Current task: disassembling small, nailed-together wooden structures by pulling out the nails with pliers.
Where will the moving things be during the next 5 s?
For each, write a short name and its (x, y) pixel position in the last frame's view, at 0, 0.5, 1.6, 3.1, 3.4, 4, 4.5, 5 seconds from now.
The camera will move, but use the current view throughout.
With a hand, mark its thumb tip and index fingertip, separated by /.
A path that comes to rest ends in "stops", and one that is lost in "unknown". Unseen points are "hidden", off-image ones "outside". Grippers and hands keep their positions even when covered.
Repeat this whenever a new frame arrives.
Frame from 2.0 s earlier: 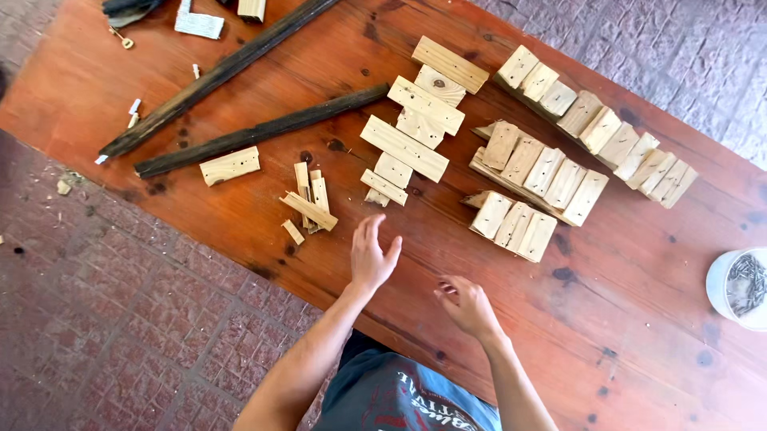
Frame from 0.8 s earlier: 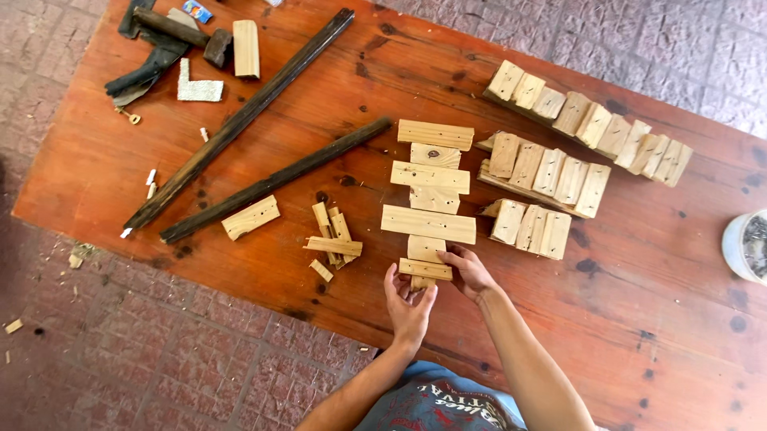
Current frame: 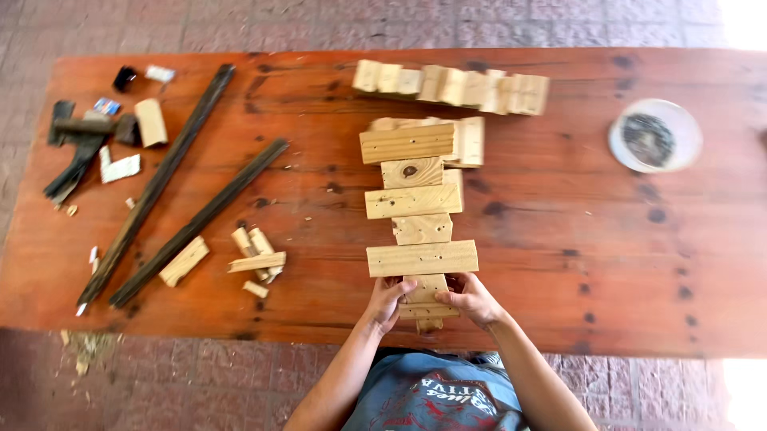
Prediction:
nailed wooden structure with staggered slats: (419, 221) (637, 286) outside outside (764, 230) (756, 230) stops
small narrow wooden slat: (429, 311) (649, 385) outside outside outside outside stops
left hand: (419, 281)/(411, 267) (636, 343)/(614, 315) outside outside outside outside outside outside
right hand: (430, 300)/(428, 268) (652, 368)/(639, 339) outside outside outside outside outside outside

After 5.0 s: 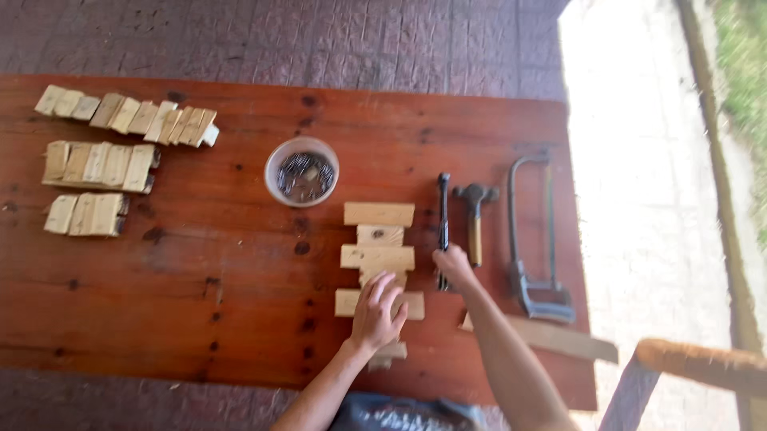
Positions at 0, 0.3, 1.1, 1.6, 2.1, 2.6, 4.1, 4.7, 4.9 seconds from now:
long black pincer pliers: (443, 230) (446, 239) (424, 337) (432, 394) (428, 421) (424, 421) (431, 393) (442, 409) (441, 413)
left hand: (406, 297)/(401, 286) (368, 317)/(364, 307) (369, 357)/(368, 330) (379, 361)/(372, 330) (382, 335)/(383, 314) (387, 322)/(385, 296) (385, 316)/(385, 295) stops
right hand: (440, 256)/(441, 258) (433, 266)/(430, 268) (417, 362)/(416, 346) (431, 420)/(428, 399) outside/(425, 428) outside (412, 389)/(420, 392) (428, 404)/(436, 417) (429, 405)/(437, 418)

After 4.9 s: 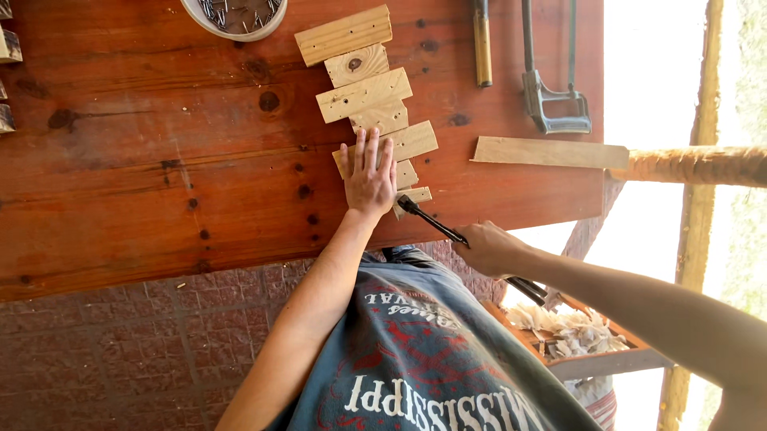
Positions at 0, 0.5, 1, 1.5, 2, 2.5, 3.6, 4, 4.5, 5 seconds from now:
long black pincer pliers: (471, 245) (476, 245) (459, 223) (447, 218) (469, 229) (483, 234) (370, 234) (363, 230) (377, 202) (385, 187)
small narrow wooden slat: (415, 195) (415, 200) (399, 162) (396, 134) (309, 94) (371, 160) (323, 215) stops
left hand: (394, 161)/(389, 140) (406, 167)/(390, 143) (388, 176)/(387, 163) (386, 148)/(379, 147) (317, 115)/(313, 128) (374, 173)/(377, 179) (300, 176)/(298, 184) (331, 146)/(337, 148) (246, 21)/(253, 36) (300, 119)/(301, 140)
right hand: (456, 242)/(464, 252) (460, 244)/(473, 260) (453, 239)/(448, 209) (439, 228)/(430, 219) (467, 246)/(459, 221) (475, 247)/(465, 221) (377, 244)/(370, 240) (369, 239)/(361, 219) (384, 213)/(387, 225) (387, 203)/(391, 216)

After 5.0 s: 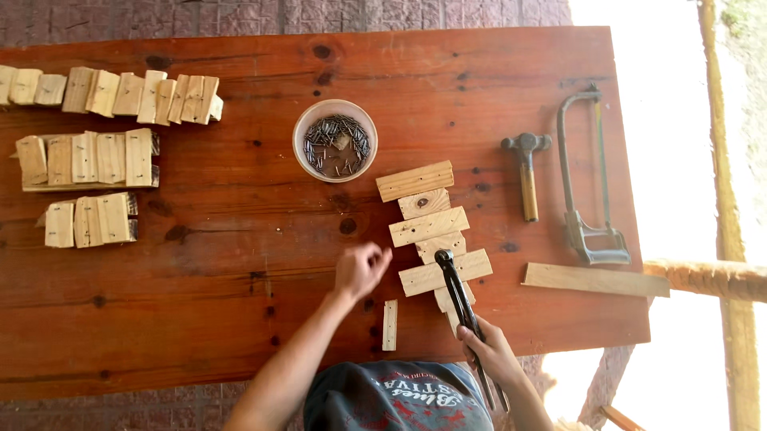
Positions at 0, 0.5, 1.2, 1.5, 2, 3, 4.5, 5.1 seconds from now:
long black pincer pliers: (469, 323) (479, 339) (512, 255) (505, 243) (497, 234) stops
small narrow wooden slat: (389, 326) (389, 331) (449, 318) (464, 312) (458, 309) (286, 374) (54, 346) (42, 341)
left hand: (388, 251)/(382, 263) (393, 360)/(403, 309) (471, 349)/(445, 290) (492, 338)/(455, 279) (486, 335)/(446, 282) (264, 401)/(238, 380) (31, 385)/(15, 381) (28, 376)/(21, 376)
right hand: (460, 328)/(463, 341) (477, 341)/(467, 345) (507, 262)/(509, 242) (503, 248)/(510, 231) (492, 250)/(506, 232) (293, 369)/(295, 363) (56, 328)/(51, 318) (65, 345)/(62, 330)

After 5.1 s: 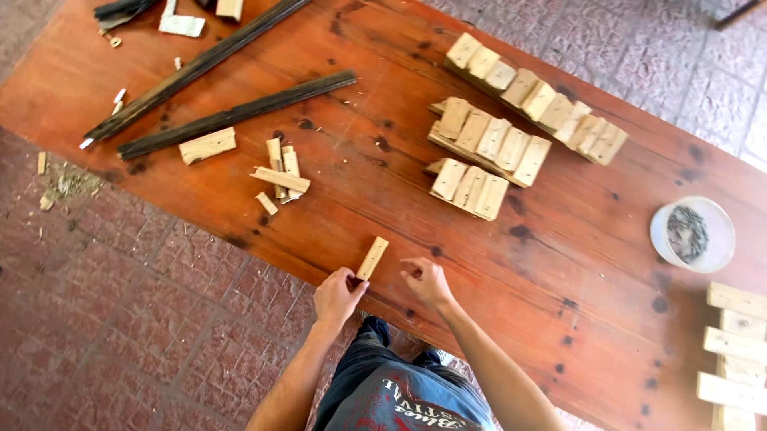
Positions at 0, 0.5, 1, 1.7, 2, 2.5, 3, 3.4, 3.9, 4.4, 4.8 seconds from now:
left hand: (367, 285)/(353, 279) (424, 304)/(407, 305) (641, 425)/(624, 418) outside outside outside/(758, 421) outside/(749, 423) outside/(758, 428) outside outside/(765, 421) outside/(763, 421)
right hand: (403, 275)/(402, 261) (543, 361)/(539, 351) outside outside outside outside outside outside outside outside outside

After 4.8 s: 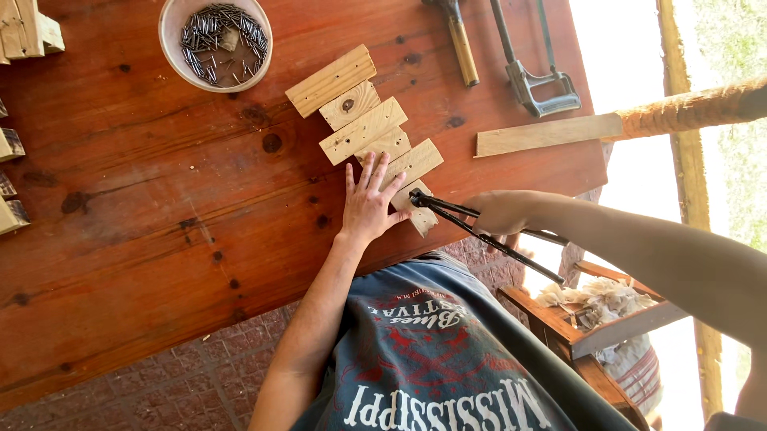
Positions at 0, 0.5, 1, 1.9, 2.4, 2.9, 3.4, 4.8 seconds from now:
long black pincer pliers: (485, 226) (481, 217) (474, 212) (480, 222) (452, 209) (482, 227) (454, 207) (485, 240)
right hand: (477, 229)/(459, 215) (474, 224)/(460, 220) (463, 217)/(455, 218) (454, 217)/(449, 212) (430, 212)/(431, 215) (462, 220)/(452, 219) (427, 206)/(432, 208) (466, 233)/(450, 212)

